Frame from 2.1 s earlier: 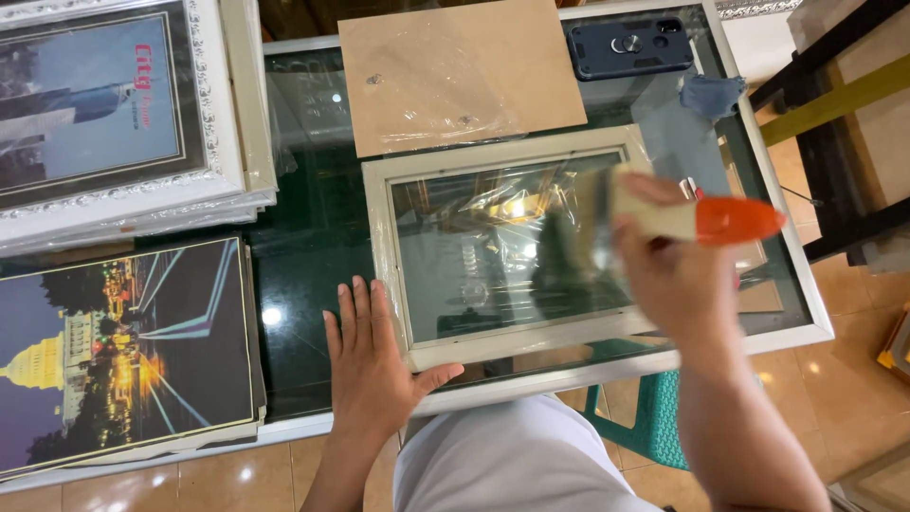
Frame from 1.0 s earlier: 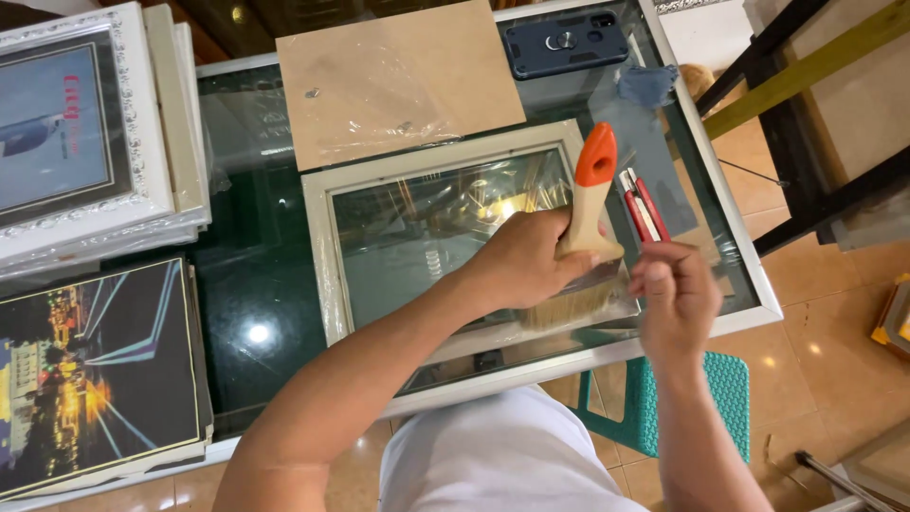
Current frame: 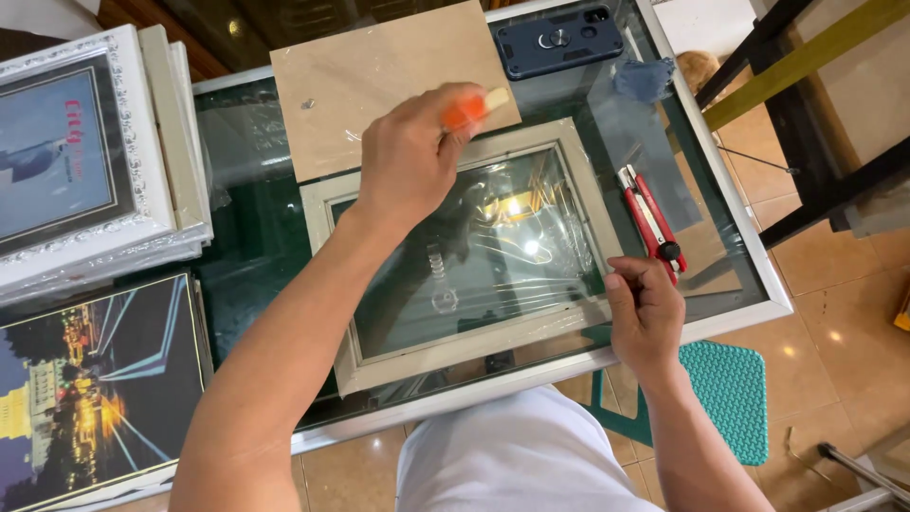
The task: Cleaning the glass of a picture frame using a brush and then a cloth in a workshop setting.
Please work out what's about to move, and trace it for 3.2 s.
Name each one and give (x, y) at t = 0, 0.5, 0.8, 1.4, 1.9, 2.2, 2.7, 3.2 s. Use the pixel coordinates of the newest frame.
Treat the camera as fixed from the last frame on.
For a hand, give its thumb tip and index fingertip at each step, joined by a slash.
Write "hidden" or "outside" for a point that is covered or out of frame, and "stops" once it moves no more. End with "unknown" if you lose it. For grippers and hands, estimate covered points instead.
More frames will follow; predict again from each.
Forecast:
wide paintbrush with orange-tipped wooden handle: (476, 108) (446, 163) (438, 247) (408, 232) (358, 281) (491, 250) (500, 274) (439, 296)
left hand: (466, 126)/(476, 93) (441, 183)/(445, 160) (421, 266)/(435, 243) (363, 239)/(374, 226) (354, 300)/(344, 261) (496, 261)/(488, 229) (506, 296)/(505, 262) (434, 314)/(428, 281)
right hand: (613, 279)/(614, 266) (500, 351)/(495, 346) (494, 352)/(492, 349) (495, 354)/(493, 351) (552, 333)/(546, 318) (625, 278)/(621, 263) (510, 365)/(517, 261) (465, 403)/(462, 273)

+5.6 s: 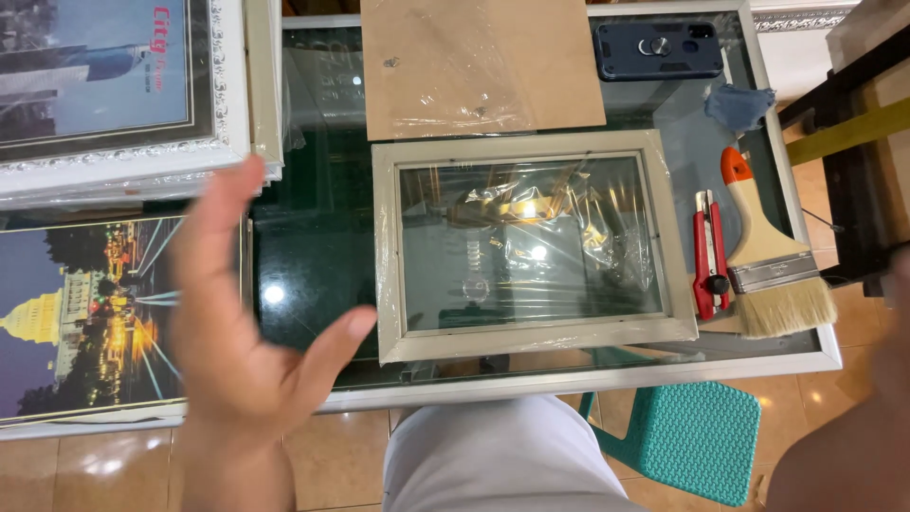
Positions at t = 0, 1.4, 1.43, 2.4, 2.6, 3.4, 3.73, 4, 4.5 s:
wide paintbrush with orange-tipped wooden handle: (765, 249) (572, 168) (606, 168) (746, 188) (485, 209) (440, 141) (430, 263) (631, 253) (477, 218)
left hand: (368, 305)/(228, 180) (394, 276)/(376, 224) (394, 276)/(376, 224) (436, 344)/(367, 246) (445, 356)/(371, 252) stops
right hand: (887, 335)/(898, 276) (541, 199)/(540, 137) (571, 199)/(570, 135) (718, 202)/(734, 145) (489, 242)/(483, 177) (417, 162)/(403, 111) (405, 272)/(401, 221) (597, 274)/(592, 226) (457, 235)/(447, 182)

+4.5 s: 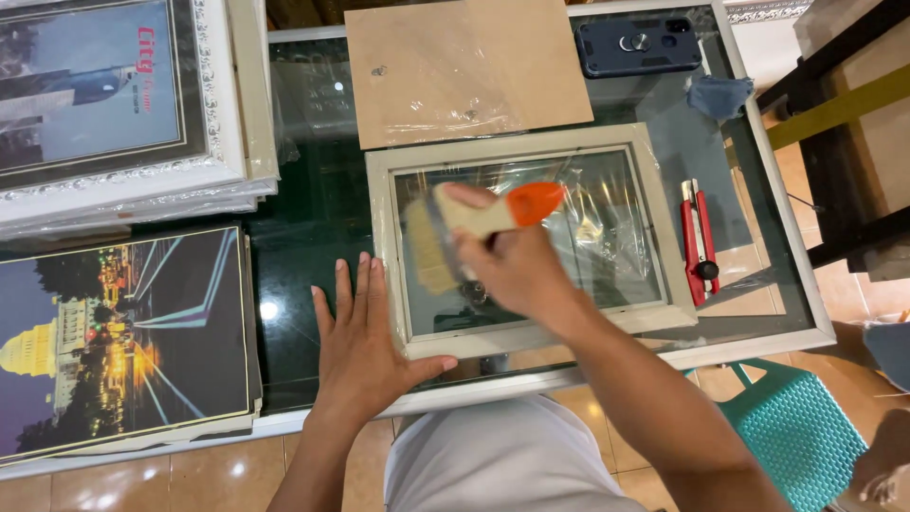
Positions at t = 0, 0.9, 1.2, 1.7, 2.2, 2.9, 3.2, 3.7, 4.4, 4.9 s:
wide paintbrush with orange-tipped wooden handle: (478, 223) (653, 146) (681, 141) (641, 186) (521, 192) (569, 243) (573, 262) (520, 228) (438, 126) (502, 121)
left hand: (455, 366)/(374, 268) (458, 366)/(376, 266) (460, 366)/(376, 266) (461, 370)/(384, 267) (461, 368)/(378, 268) (459, 368)/(377, 272) (456, 370)/(376, 272) (505, 292)/(500, 211) (445, 161)/(444, 121) (496, 140)/(505, 97)
right hand: (462, 242)/(450, 190) (638, 166)/(626, 122) (665, 166)/(662, 122) (633, 201)/(620, 168) (519, 212)/(492, 173) (536, 263)/(533, 219) (546, 277)/(543, 236) (522, 269)/(504, 240) (480, 370)/(472, 350) (512, 392)/(505, 386)

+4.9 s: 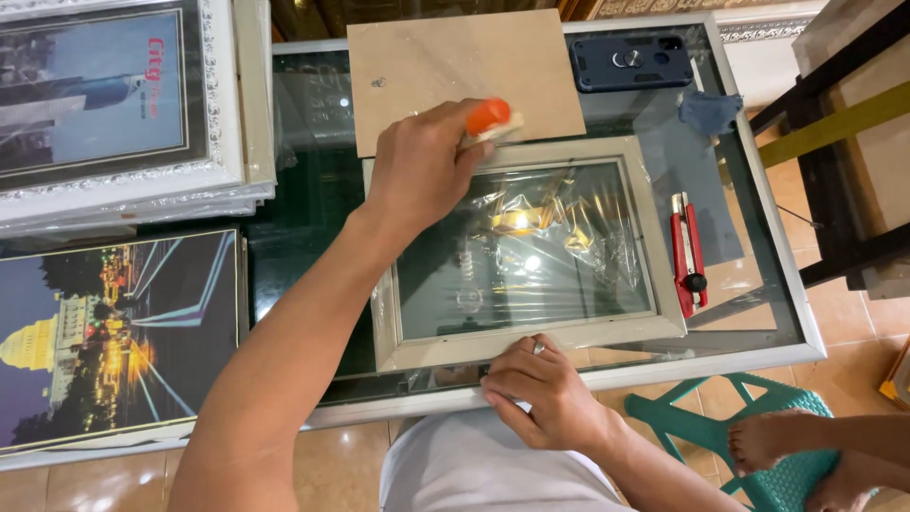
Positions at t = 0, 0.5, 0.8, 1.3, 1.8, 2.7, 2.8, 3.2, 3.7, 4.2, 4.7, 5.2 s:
wide paintbrush with orange-tipped wooden handle: (486, 131) (520, 140) (567, 182) (575, 220) (629, 208) (611, 127) (607, 145) (520, 182) (361, 212) (622, 258) (632, 160) (434, 228)
left hand: (481, 149)/(490, 108) (517, 171)/(519, 138) (538, 171)/(567, 151) (571, 257)/(591, 228) (627, 244)/(642, 220) (624, 144)/(631, 107) (622, 160)/(626, 129) (530, 201)/(530, 168) (386, 228)/(368, 196) (445, 227)/(443, 192) (357, 190)/(355, 163) (360, 189)/(360, 157)
right hand: (490, 395)/(484, 389) (502, 404)/(495, 394) (521, 398)/(515, 390) (543, 405)/(538, 398) (608, 389)/(600, 379) (589, 374)/(583, 365) (589, 374)/(583, 365) (588, 364)/(584, 356) (587, 384)/(592, 286) (590, 272)/(599, 221) (618, 160)/(618, 139) (401, 243)/(405, 212)

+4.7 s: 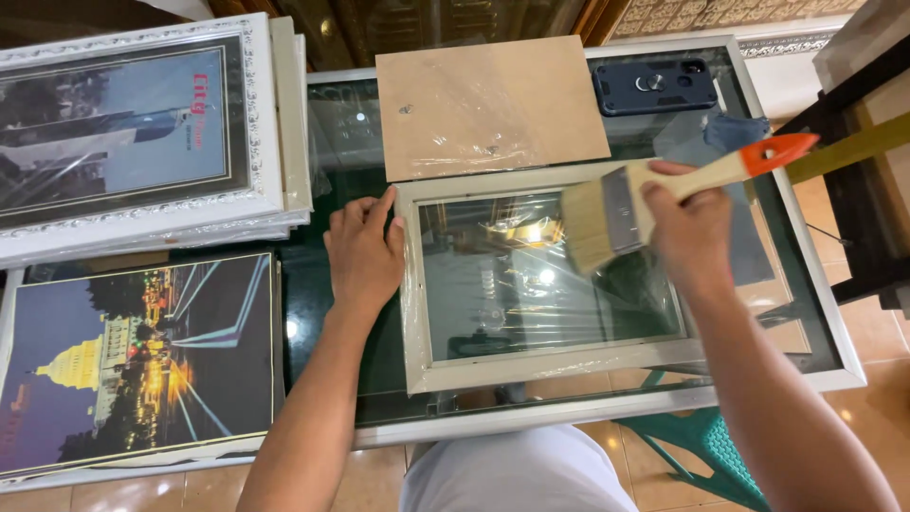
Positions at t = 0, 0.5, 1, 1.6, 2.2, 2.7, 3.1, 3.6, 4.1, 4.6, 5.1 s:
wide paintbrush with orange-tipped wooden handle: (668, 192) (477, 260) (735, 244) (700, 223) (601, 190) (657, 245) (690, 286) (630, 344) (557, 368) (535, 373) (623, 190)
left hand: (396, 219)/(394, 192) (398, 218)/(398, 187) (411, 211)/(395, 181) (409, 212)/(395, 183) (407, 212)/(397, 184) (411, 214)/(394, 184) (410, 214)/(393, 185) (410, 212)/(394, 184) (408, 212)/(394, 184) (399, 207)/(391, 184) (413, 211)/(394, 184)
right hand: (654, 192)/(654, 172) (445, 275)/(448, 244) (716, 257)/(713, 232) (677, 230)/(678, 197) (581, 193)/(582, 161) (651, 263)/(638, 227) (667, 308)/(650, 267) (620, 357)/(581, 344) (558, 376)/(517, 368) (531, 402)/(487, 377) (598, 202)/(596, 164)

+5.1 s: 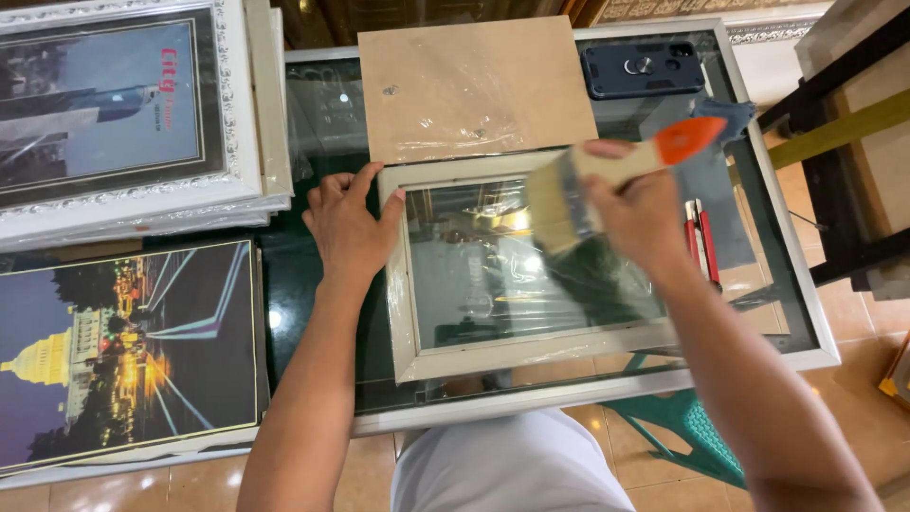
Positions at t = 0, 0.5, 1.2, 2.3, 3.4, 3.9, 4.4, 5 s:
wide paintbrush with orange-tipped wooden handle: (614, 174) (525, 269) (445, 216) (711, 231) (454, 256) (710, 175) (713, 311) (641, 289)
left hand: (401, 196)/(380, 168) (403, 195)/(382, 166) (430, 324)/(376, 260) (457, 388)/(380, 280) (460, 383)/(387, 281) (450, 380)/(384, 279) stops
right hand: (589, 186)/(587, 148) (502, 275)/(491, 234) (455, 237)/(449, 187) (692, 236)/(702, 199) (444, 274)/(422, 230) (707, 196)/(697, 167) (699, 325)/(698, 285) (618, 300)/(610, 254)

